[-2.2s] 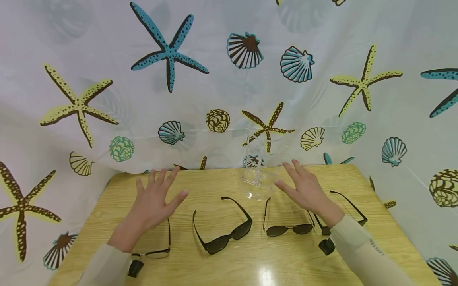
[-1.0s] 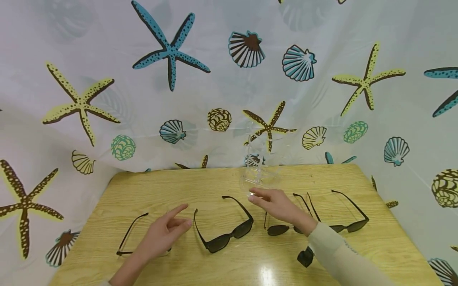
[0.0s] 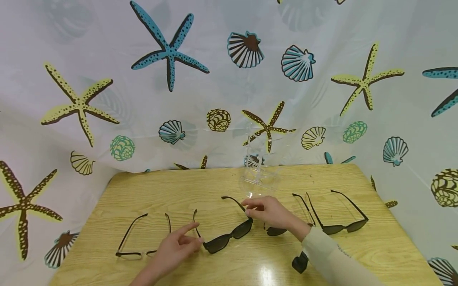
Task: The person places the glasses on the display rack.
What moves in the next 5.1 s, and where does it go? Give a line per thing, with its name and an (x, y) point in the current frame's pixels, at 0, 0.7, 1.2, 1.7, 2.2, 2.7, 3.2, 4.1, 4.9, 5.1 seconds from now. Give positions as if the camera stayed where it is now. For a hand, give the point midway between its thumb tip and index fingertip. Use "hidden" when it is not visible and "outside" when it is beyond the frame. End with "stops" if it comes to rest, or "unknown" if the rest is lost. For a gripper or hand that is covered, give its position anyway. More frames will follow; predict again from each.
thick-framed black sunglasses: (230, 234) (230, 235) (230, 235) (229, 234) (226, 230) (230, 222) (237, 215) (247, 197) (254, 189) (254, 187)
left hand: (193, 221) (197, 226) (196, 226) (194, 223) (192, 213) (197, 200) (205, 191) (218, 177) (225, 169) (227, 167)
right hand: (231, 201) (229, 204) (230, 205) (230, 205) (233, 205) (239, 205) (246, 202) (253, 189) (258, 181) (258, 179)

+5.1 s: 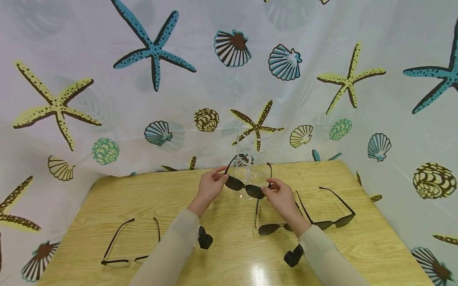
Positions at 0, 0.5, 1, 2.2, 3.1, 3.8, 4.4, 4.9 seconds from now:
left hand: (216, 168) (218, 165) (219, 162) (219, 163) (218, 167) (213, 171) (232, 194) (243, 205)
right hand: (248, 179) (250, 175) (249, 172) (249, 171) (250, 172) (260, 174) (275, 189) (282, 200)

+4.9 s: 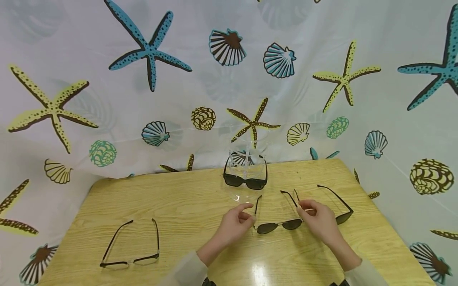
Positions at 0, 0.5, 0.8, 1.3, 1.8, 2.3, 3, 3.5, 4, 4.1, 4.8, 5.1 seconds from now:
thin metal-framed aviator sunglasses: (280, 224) (280, 224) (279, 226) (273, 227) (272, 226) (269, 227) (265, 226) (262, 221) (256, 210) (255, 208) (248, 193) (246, 189)
left hand: (240, 204) (243, 208) (241, 210) (236, 212) (236, 212) (235, 213) (229, 212) (225, 207) (219, 197) (217, 194) (211, 178) (210, 174)
right hand: (279, 199) (276, 207) (276, 208) (273, 208) (272, 209) (271, 211) (267, 209) (266, 203) (261, 195) (260, 193) (254, 184) (252, 180)

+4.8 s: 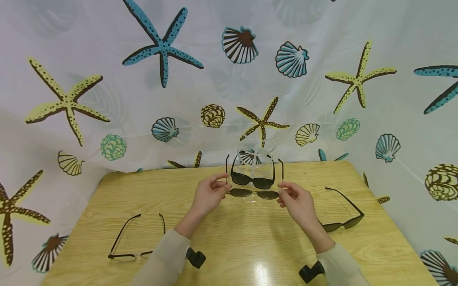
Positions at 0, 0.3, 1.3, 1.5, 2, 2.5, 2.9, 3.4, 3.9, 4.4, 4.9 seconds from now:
thin metal-framed aviator sunglasses: (255, 192) (254, 188) (252, 176) (253, 174) (253, 170) stops
left hand: (218, 176) (218, 172) (218, 163) (219, 162) (218, 158) stops
right hand: (261, 183) (260, 180) (260, 170) (260, 169) (260, 165) stops

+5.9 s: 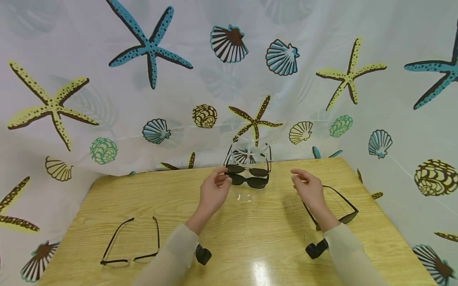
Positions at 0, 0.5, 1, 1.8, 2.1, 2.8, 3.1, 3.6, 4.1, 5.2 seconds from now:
slim black rectangular sunglasses: (339, 220) (339, 220) (339, 220) (339, 220) (339, 220) (338, 221) (338, 221) (333, 220) (325, 216) (310, 214)
left hand: (218, 170) (250, 189) (272, 202) (293, 210) (293, 208) (294, 208) (295, 207) (290, 205) (283, 200) (269, 193)
right hand: (274, 170) (298, 176) (326, 185) (331, 195) (331, 196) (329, 197) (329, 197) (326, 197) (319, 194) (308, 192)

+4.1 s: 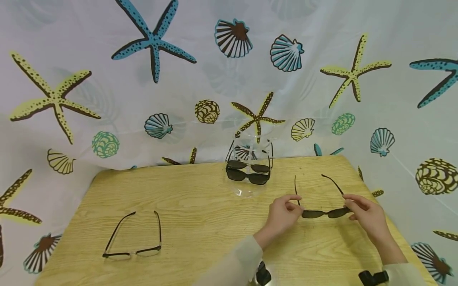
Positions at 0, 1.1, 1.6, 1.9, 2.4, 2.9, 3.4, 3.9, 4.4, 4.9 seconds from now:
slim black rectangular sunglasses: (326, 213) (311, 211) (298, 207) (290, 204) (281, 200) (271, 193) (263, 184) (258, 176) (254, 170) (251, 167)
left hand: (284, 196) (271, 190) (258, 187) (251, 184) (241, 182) (232, 176) (225, 166) (222, 160) (219, 155) (219, 152)
right hand: (320, 192) (309, 189) (299, 186) (291, 183) (282, 178) (274, 173) (267, 166) (263, 161) (260, 157) (257, 154)

